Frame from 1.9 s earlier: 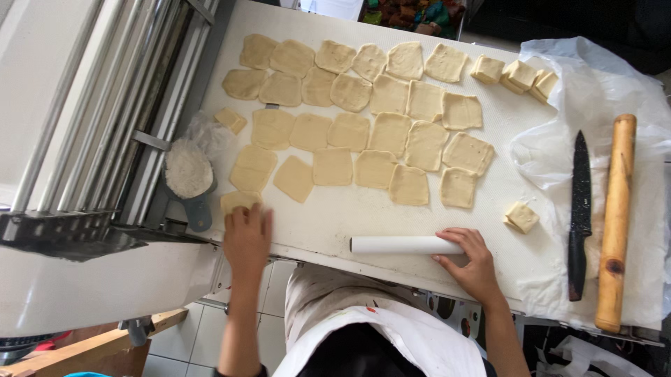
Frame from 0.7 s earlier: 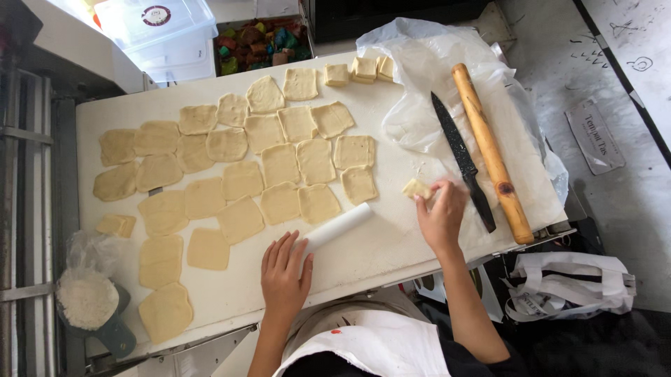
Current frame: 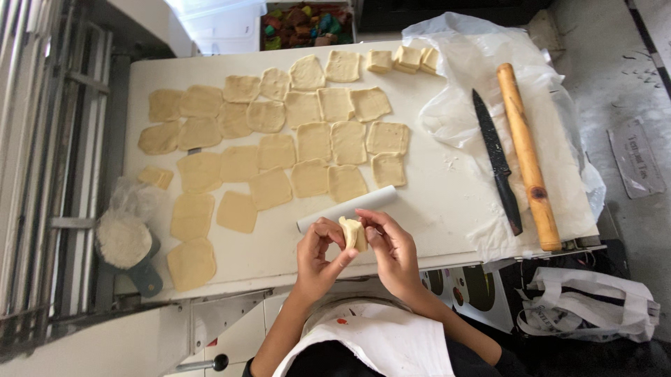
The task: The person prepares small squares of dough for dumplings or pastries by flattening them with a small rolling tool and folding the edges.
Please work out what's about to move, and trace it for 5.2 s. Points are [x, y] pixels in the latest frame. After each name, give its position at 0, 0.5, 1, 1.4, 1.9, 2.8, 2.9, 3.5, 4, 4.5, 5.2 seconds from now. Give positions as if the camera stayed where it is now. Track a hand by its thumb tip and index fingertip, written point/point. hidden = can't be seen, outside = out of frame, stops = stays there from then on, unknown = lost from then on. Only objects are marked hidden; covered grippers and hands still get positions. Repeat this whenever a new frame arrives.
white plastic rolling tube: [346, 209] [346, 209] [349, 213] [347, 224] [352, 230] [326, 202] [323, 192] [318, 188] [318, 194] [322, 230] [329, 245]
small dough square: [347, 235] [325, 245] [318, 234] [329, 243] [330, 243] [324, 205] [320, 189] [315, 186] [316, 189] [328, 225] [334, 185]
small dough square: [356, 235] [361, 233] [457, 187] stops
left hand: [356, 250]/[339, 241] [320, 242]/[316, 231] [315, 244]/[312, 235] [322, 253]/[324, 241] [319, 254]/[287, 225] [311, 171]/[298, 146] [303, 150]/[287, 125] [299, 155]/[281, 128] [301, 176]/[282, 147] [336, 248]/[331, 210] [339, 193]/[332, 195]
right hand: [366, 232]/[358, 214] [371, 240]/[372, 218] [371, 224]/[371, 201] [366, 233]/[364, 211] [371, 243]/[373, 222] [337, 176]/[340, 148] [334, 159]/[337, 133] [329, 164]/[330, 133] [328, 175]/[331, 144] [352, 239]/[347, 208] [353, 256]/[352, 228]

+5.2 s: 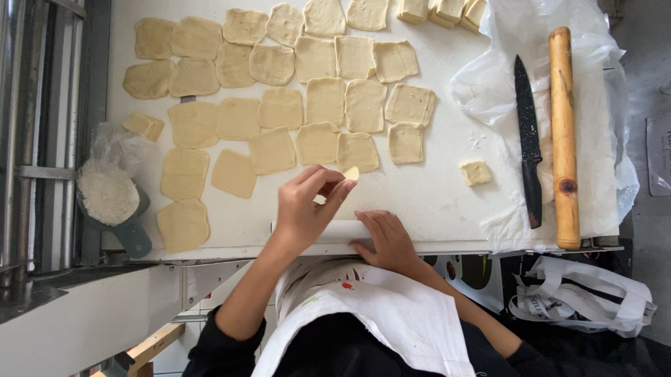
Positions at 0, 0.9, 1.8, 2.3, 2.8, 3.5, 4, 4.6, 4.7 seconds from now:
white plastic rolling tube: [331, 231] [319, 205] [306, 189] [303, 194] [306, 195] [296, 168] [297, 212] [309, 228] [308, 225]
small dough square: [347, 177] [317, 195] [311, 193] [308, 199] [310, 198] [301, 176] [322, 214] [308, 199] [299, 181]
left hand: [351, 183]/[342, 183] [296, 189]/[286, 157] [277, 150]/[257, 121] [277, 160]/[259, 128] [284, 180]/[262, 146] [265, 138]/[244, 105] [323, 238]/[309, 186] [314, 178]/[301, 176] [297, 161]/[286, 161]
right hand: [355, 242]/[359, 214] [331, 207]/[324, 171] [318, 149]/[317, 114] [315, 164]/[317, 126] [328, 185]/[325, 151] [314, 134]/[315, 99] [336, 208]/[330, 171] [351, 236]/[351, 227] [353, 237]/[350, 230]

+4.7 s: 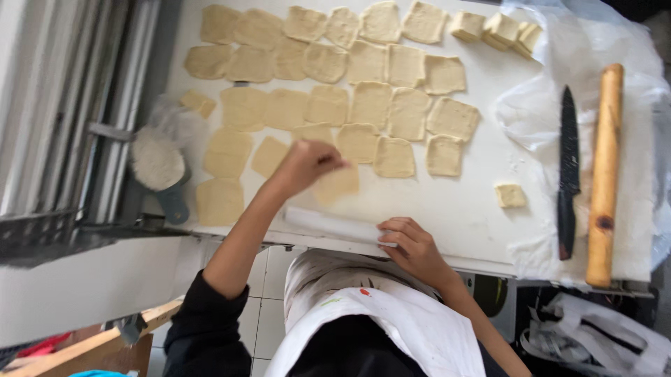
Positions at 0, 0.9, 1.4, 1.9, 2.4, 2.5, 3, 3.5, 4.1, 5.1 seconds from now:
white plastic rolling tube: [342, 227] [341, 241] [476, 192] [628, 233] [403, 202] [387, 200] [379, 212] [371, 212] [399, 190] [381, 200]
small dough square: [337, 183] [267, 196] stops
small dough square: [511, 196] [511, 196] [511, 196] [501, 219] [380, 207] stops
left hand: [345, 164]/[333, 162] [272, 194]/[256, 192] [400, 183]/[408, 177] [509, 225]/[514, 203] [334, 177]/[334, 168] [339, 186]/[335, 172] [370, 210]/[357, 196] [371, 233]/[376, 225] [380, 232]/[378, 221] [374, 182]/[369, 142]
right hand: [383, 248]/[383, 240] [362, 256]/[367, 233] [477, 221]/[501, 209] [597, 263]/[629, 256] [417, 223]/[428, 199] [407, 216]/[410, 193] [390, 231]/[395, 207] [388, 232]/[395, 210] [409, 217]/[418, 197] [397, 185]/[413, 151]

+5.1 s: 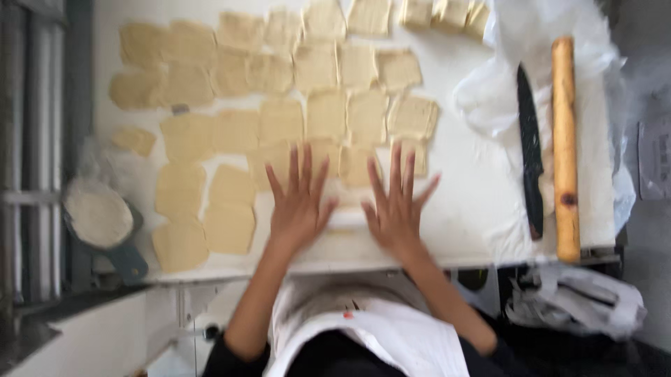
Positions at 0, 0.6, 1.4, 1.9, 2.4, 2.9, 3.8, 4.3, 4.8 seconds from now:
white plastic rolling tube: [347, 218] [339, 224] [338, 239] [333, 260] [338, 276] [344, 238] [337, 219] [339, 239] [341, 230]
small dough square: [345, 219] [341, 213] [334, 224] [338, 238] [358, 237] [347, 225] [338, 223] [340, 236] [342, 228]
left hand: [337, 198]/[324, 157] [320, 198]/[309, 164] [339, 243]/[319, 194] [345, 234]/[343, 225] [358, 237]/[348, 217] [330, 221]/[324, 187] [315, 175]/[299, 141] [321, 225]/[296, 190] [330, 225]/[305, 186]
right hand: [361, 199]/[371, 161] [362, 199]/[368, 164] [360, 241]/[365, 205] [369, 265]/[366, 257] [389, 284]/[376, 274] [364, 256]/[362, 226] [347, 194]/[351, 157] [353, 238]/[364, 196] [358, 231]/[364, 190]

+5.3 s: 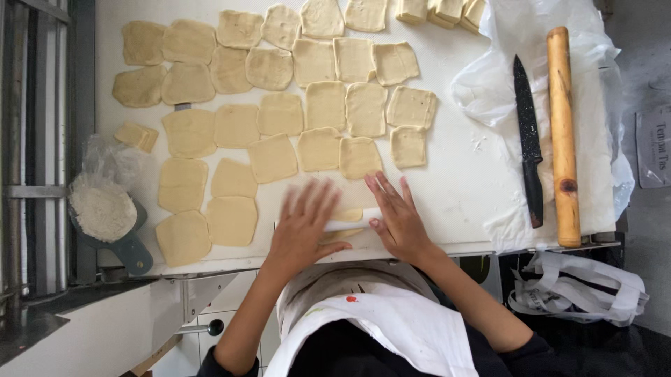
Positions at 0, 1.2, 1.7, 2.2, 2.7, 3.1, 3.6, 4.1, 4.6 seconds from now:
white plastic rolling tube: [331, 222] [390, 237] [393, 228] [393, 233] [497, 174] [509, 174] stops
small dough square: [344, 219] [276, 178] [274, 203] [276, 204] [273, 215] stops
stack of dough squares: [412, 10] [412, 10] [412, 10] [412, 10] [412, 10] [412, 10] [433, 27] [382, 229] [378, 242]
left hand: [350, 247]/[334, 190] [282, 170]/[267, 169] [286, 226]/[283, 219] [286, 228]/[284, 218] [307, 229]/[311, 222] [288, 240]/[292, 232] [277, 241]/[280, 236] [336, 256]/[336, 250] [391, 268]/[376, 252]
right hand: [370, 217]/[373, 179] [426, 240]/[420, 219] [427, 236]/[425, 212] [400, 250]/[407, 223] [486, 190]/[515, 170] [472, 60]/[489, 24] [422, 42]/[434, 10] [386, 231]/[385, 204] [398, 235]/[389, 223]

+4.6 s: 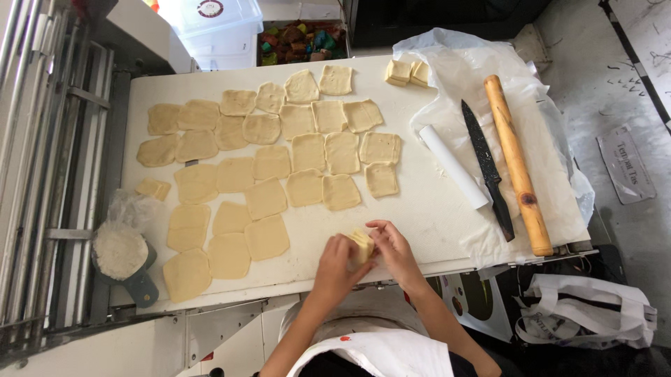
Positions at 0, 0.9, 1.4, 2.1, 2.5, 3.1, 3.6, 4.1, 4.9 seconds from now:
white plastic rolling tube: [453, 168] [453, 168] [453, 168] [453, 168] [453, 168] [450, 163] [464, 149] [449, 185] [354, 214]
stack of dough squares: [360, 246] [358, 229] [370, 224] [408, 158] stops
small dough square: hidden hidden hidden [342, 207] [339, 215] [346, 239] [349, 239] [349, 239] [347, 225]
small dough square: hidden hidden hidden [342, 213] [357, 220] [427, 180] stops
left hand: [372, 263]/[355, 249] [341, 231]/[348, 231] [376, 234]/[366, 225] [352, 220]/[345, 216] [338, 222]/[337, 215] [337, 253]/[339, 241] [333, 251]/[331, 237] [317, 235]/[316, 225] [340, 200]/[332, 171]
right hand: [373, 232]/[366, 226] [374, 228]/[368, 216] [389, 227]/[388, 210] [404, 179]/[410, 164] [368, 214]/[370, 193] [448, 183]/[465, 169] [475, 168]/[482, 148] [473, 190]/[487, 175] [363, 200]/[365, 170]

